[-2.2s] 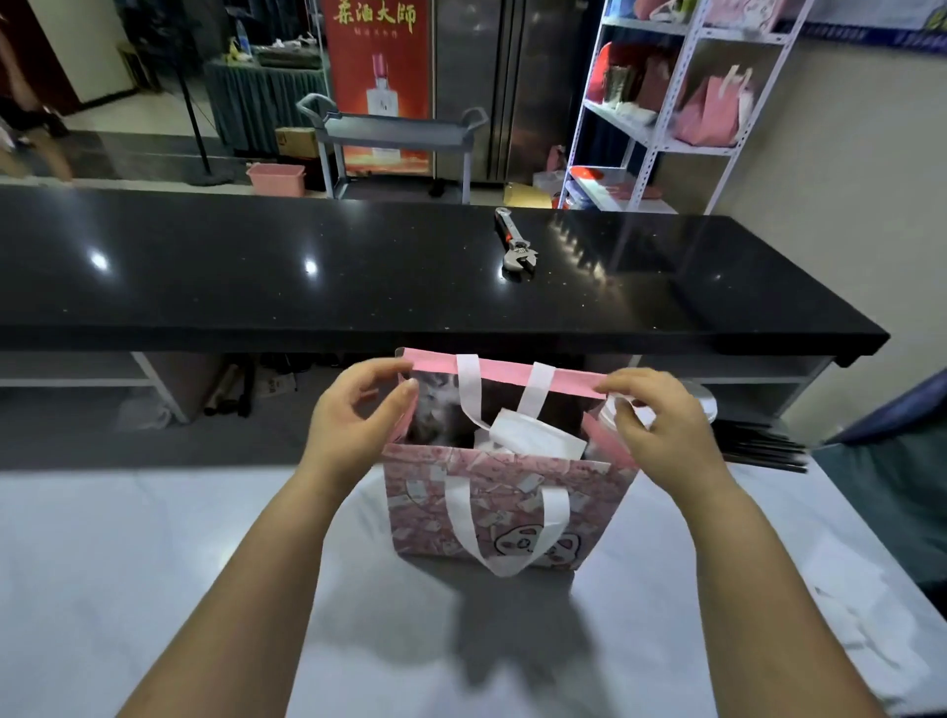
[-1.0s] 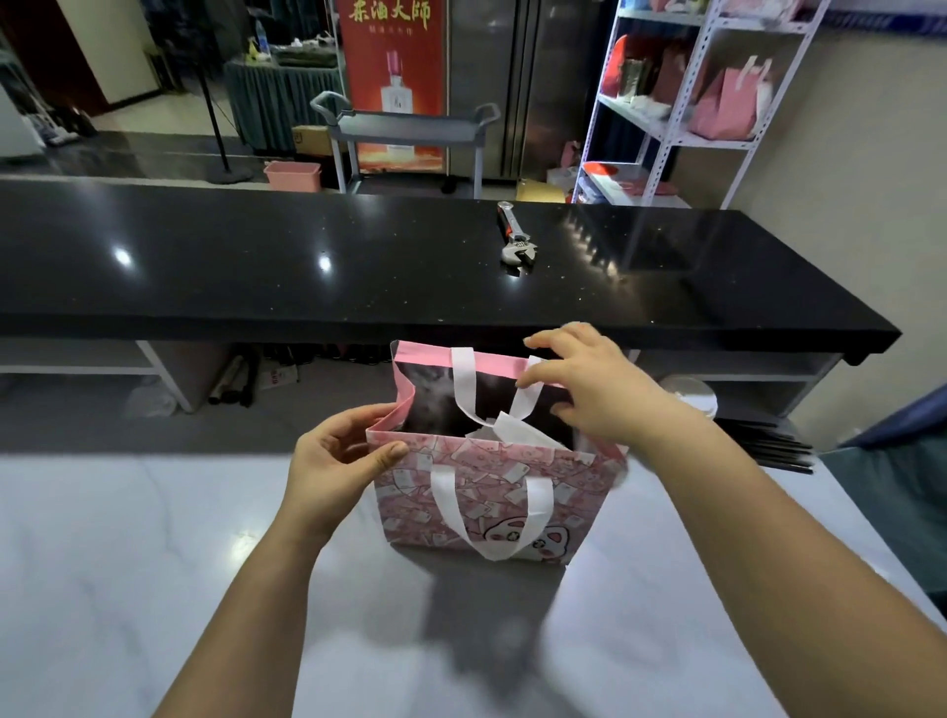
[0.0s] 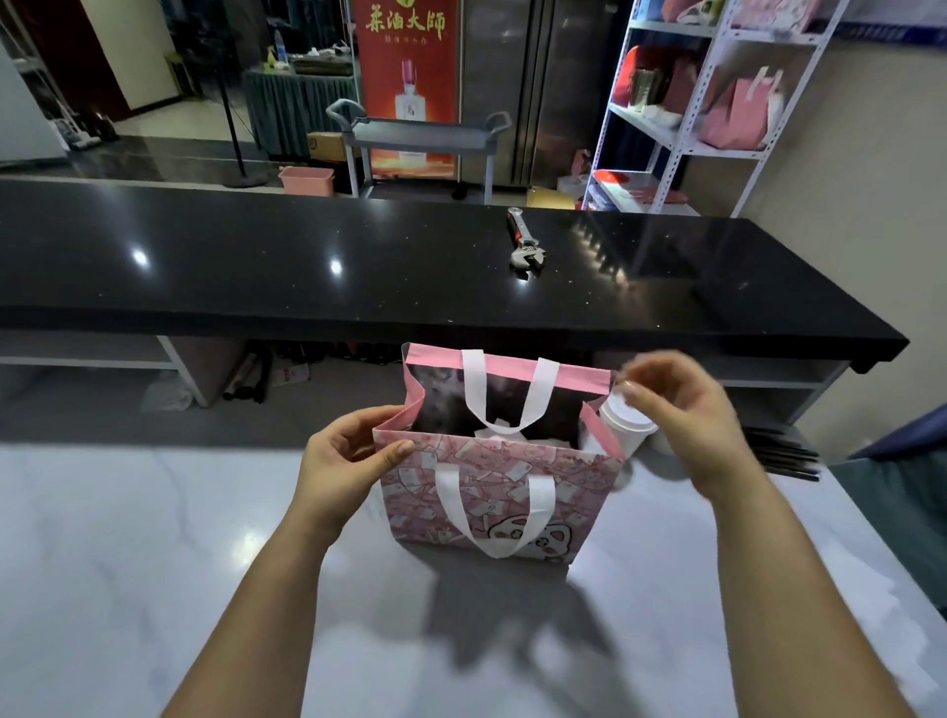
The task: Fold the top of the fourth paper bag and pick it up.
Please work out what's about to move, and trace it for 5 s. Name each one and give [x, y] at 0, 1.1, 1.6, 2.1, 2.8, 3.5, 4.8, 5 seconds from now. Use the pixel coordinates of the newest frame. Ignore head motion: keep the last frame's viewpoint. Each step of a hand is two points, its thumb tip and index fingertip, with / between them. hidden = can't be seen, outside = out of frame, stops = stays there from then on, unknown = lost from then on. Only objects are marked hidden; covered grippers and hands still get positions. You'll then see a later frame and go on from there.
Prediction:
pink cat-print bag with white handles: [500, 466] [487, 484] [480, 476] [488, 478] [480, 488] [478, 492] [484, 505] [480, 496]
left hand: [410, 450]/[402, 409] [394, 449]/[393, 443] [380, 437]/[382, 438] [401, 439]/[388, 435] [377, 444]/[389, 434] [385, 437]/[396, 433] [425, 454]/[414, 428] [390, 439]/[410, 431]
right hand: [617, 394]/[622, 372] [577, 454]/[580, 448] [559, 441]/[563, 438] [576, 441]/[571, 418] [576, 435]/[570, 423] [570, 431]/[559, 432] [570, 439]/[552, 430] [568, 430]/[549, 424]

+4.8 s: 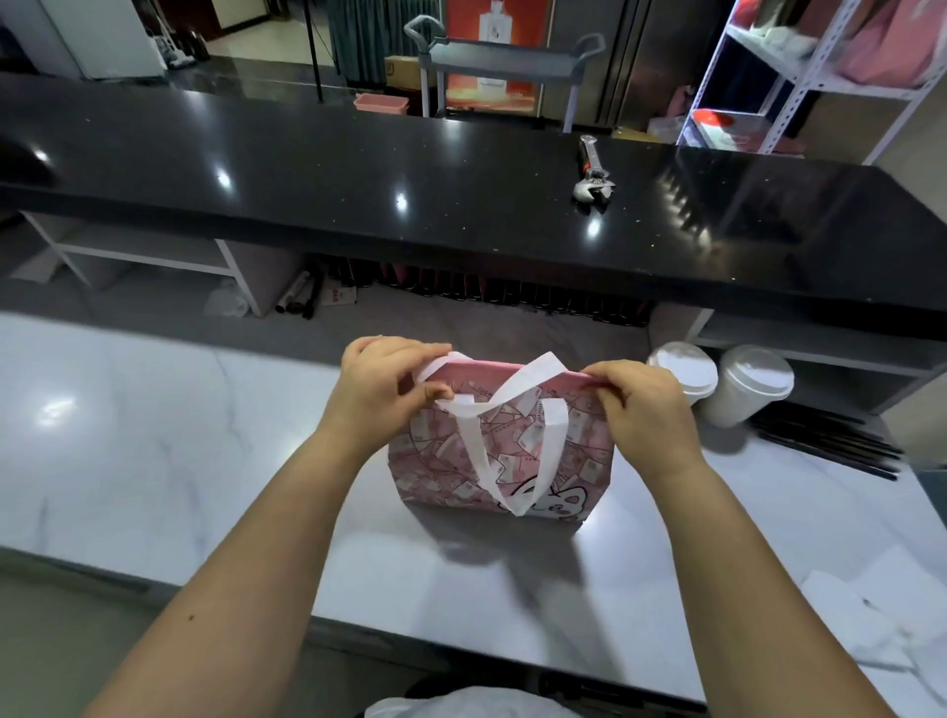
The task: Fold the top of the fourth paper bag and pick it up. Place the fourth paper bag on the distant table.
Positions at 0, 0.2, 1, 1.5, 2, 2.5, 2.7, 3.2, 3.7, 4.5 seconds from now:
pink cat-print bag with white handles: [503, 440] [500, 431] [511, 408] [514, 403] [513, 402] [510, 409] [512, 404] [375, 353] outside outside
left hand: [448, 379]/[441, 353] [416, 361]/[436, 355] [427, 403]/[402, 361] [423, 425]/[418, 403] [418, 432]/[414, 416] [417, 464]/[410, 453] [415, 457]/[408, 449] [272, 431]/[265, 423] outside unknown
right hand: [606, 387]/[587, 374] [604, 377]/[584, 368] [604, 415]/[631, 377] [589, 444]/[594, 417] [595, 462]/[601, 441] [589, 473]/[598, 465] [592, 464]/[598, 457] [480, 380]/[480, 370] [71, 377]/[58, 375] outside

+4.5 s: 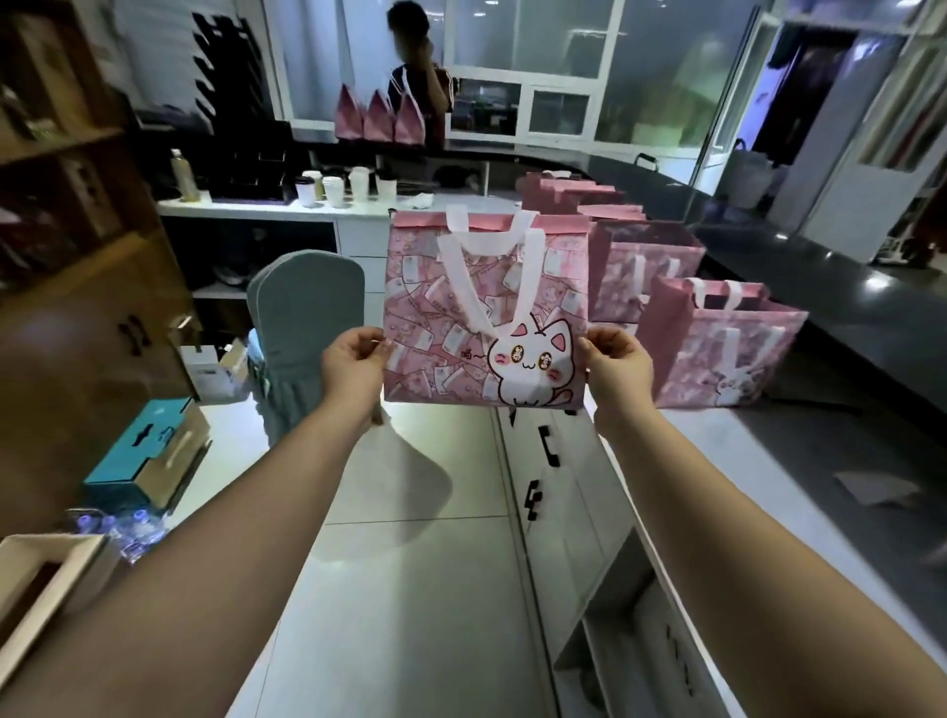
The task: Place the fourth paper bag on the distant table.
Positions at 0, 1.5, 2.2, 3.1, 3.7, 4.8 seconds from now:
pink cat-print bag with white handles: [485, 309] [433, 128] [442, 103] stops
left hand: [389, 340]/[389, 332] [398, 152]/[397, 147] [416, 120]/[416, 115] [441, 132]/[441, 126] [444, 125]/[436, 120] [437, 138]/[433, 135]
right hand: [577, 340]/[580, 338] [467, 149]/[468, 145] [469, 116]/[469, 115] [448, 128]/[458, 125] [448, 124]/[454, 119] [450, 136]/[455, 133]

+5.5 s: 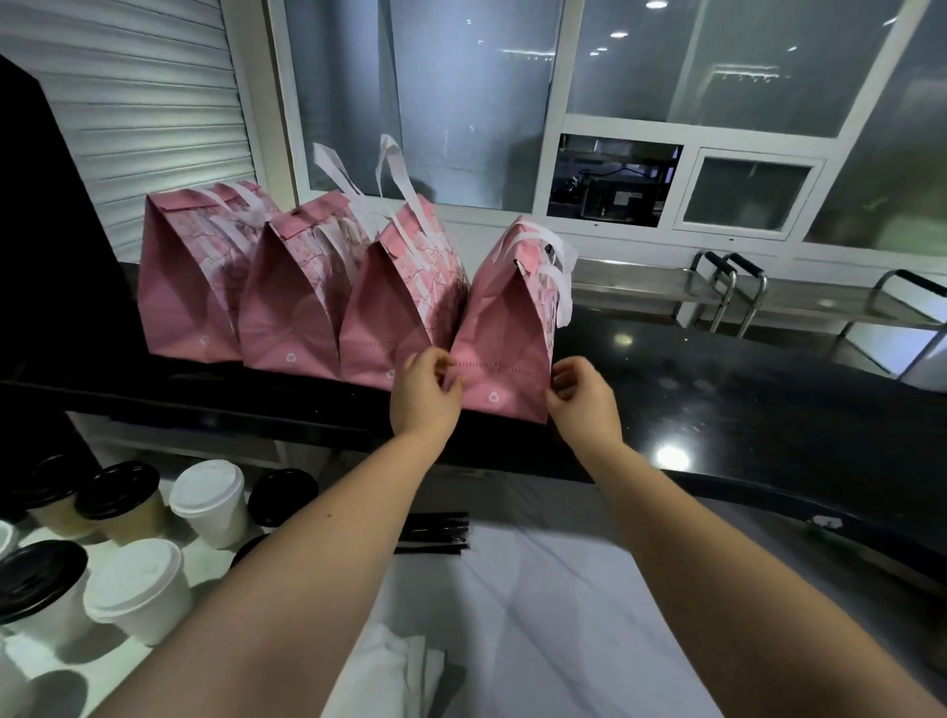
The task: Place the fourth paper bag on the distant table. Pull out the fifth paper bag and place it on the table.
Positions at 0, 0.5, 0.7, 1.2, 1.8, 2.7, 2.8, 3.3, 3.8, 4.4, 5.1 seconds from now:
pink cat-print bag with white handles: [509, 326] [489, 324] [489, 324] hidden hidden hidden hidden hidden hidden hidden hidden
left hand: [463, 380]/[455, 369] [582, 371]/[589, 338] [711, 433]/[721, 393] unknown
right hand: [540, 388]/[550, 375] [641, 391]/[634, 362] [769, 462]/[768, 418] unknown

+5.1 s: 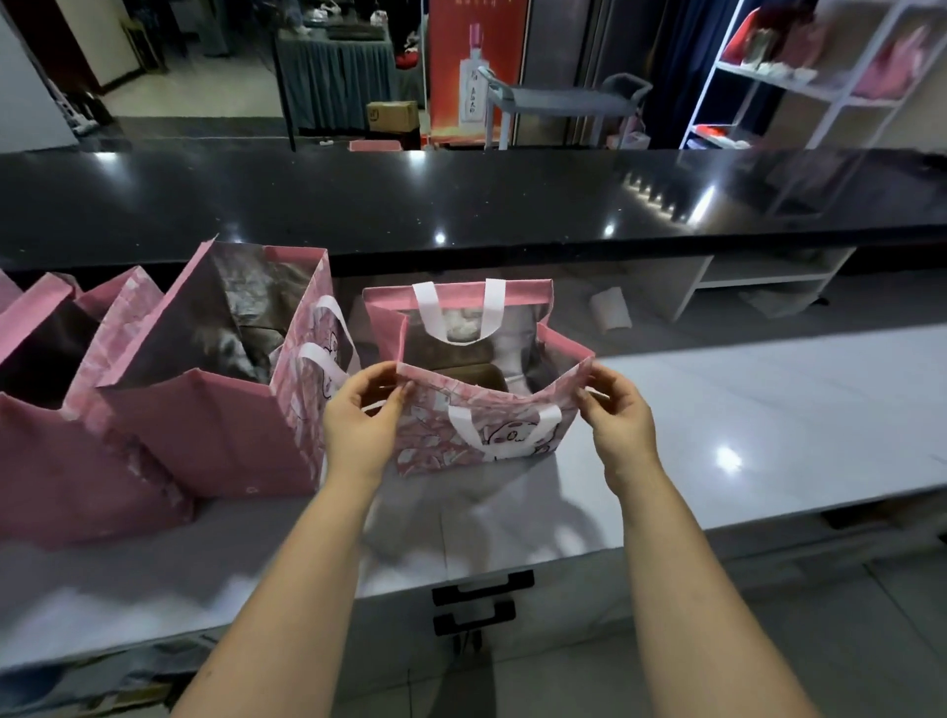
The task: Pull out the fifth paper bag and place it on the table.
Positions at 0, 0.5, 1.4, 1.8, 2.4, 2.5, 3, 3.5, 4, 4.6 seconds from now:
pink cat-print bag with white handles: [476, 382] [555, 425] outside outside outside outside outside outside outside outside
left hand: [409, 386]/[403, 365] [467, 371]/[463, 367] outside outside outside outside outside outside outside outside
right hand: [579, 389]/[581, 373] [673, 424]/[680, 421] outside outside outside outside outside outside outside outside

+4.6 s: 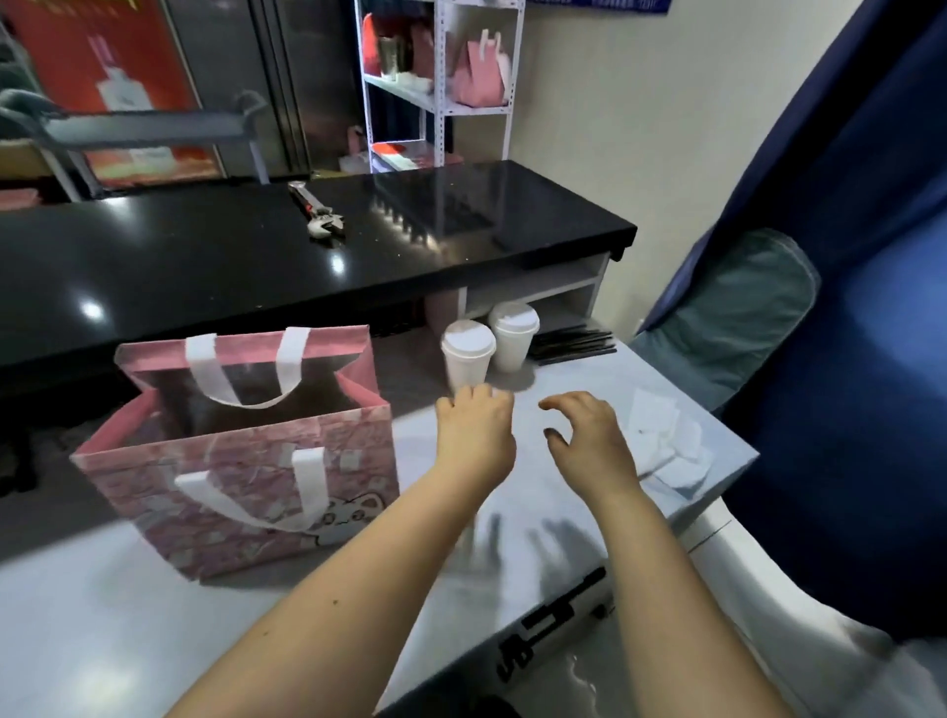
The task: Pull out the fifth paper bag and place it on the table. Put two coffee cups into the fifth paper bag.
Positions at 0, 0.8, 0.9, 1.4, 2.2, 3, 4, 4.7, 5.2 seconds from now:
pink cat-print bag with white handles: [252, 459] [252, 459] [252, 459] [252, 459] [274, 449] [242, 459] [226, 466] [232, 445] [215, 433]
white lidded coffee cup: [468, 355] [462, 360] [461, 361] [468, 310] [204, 251] [275, 446] [222, 468] [222, 438] [222, 438]
left hand: [495, 421]/[500, 395] [435, 403]/[431, 362] [434, 395]/[431, 354] [415, 289]/[420, 246] [175, 409]/[187, 375] [178, 519]/[155, 345] [162, 515]/[119, 352] [158, 387]/[139, 318] [394, 323]/[384, 300]
right hand: [551, 425]/[542, 399] [462, 375]/[452, 340] [461, 377]/[453, 342] [474, 325]/[446, 265] [206, 282]/[135, 184] [250, 454]/[206, 398] [214, 493]/[171, 438] [222, 439]/[194, 399] [442, 327]/[426, 304]

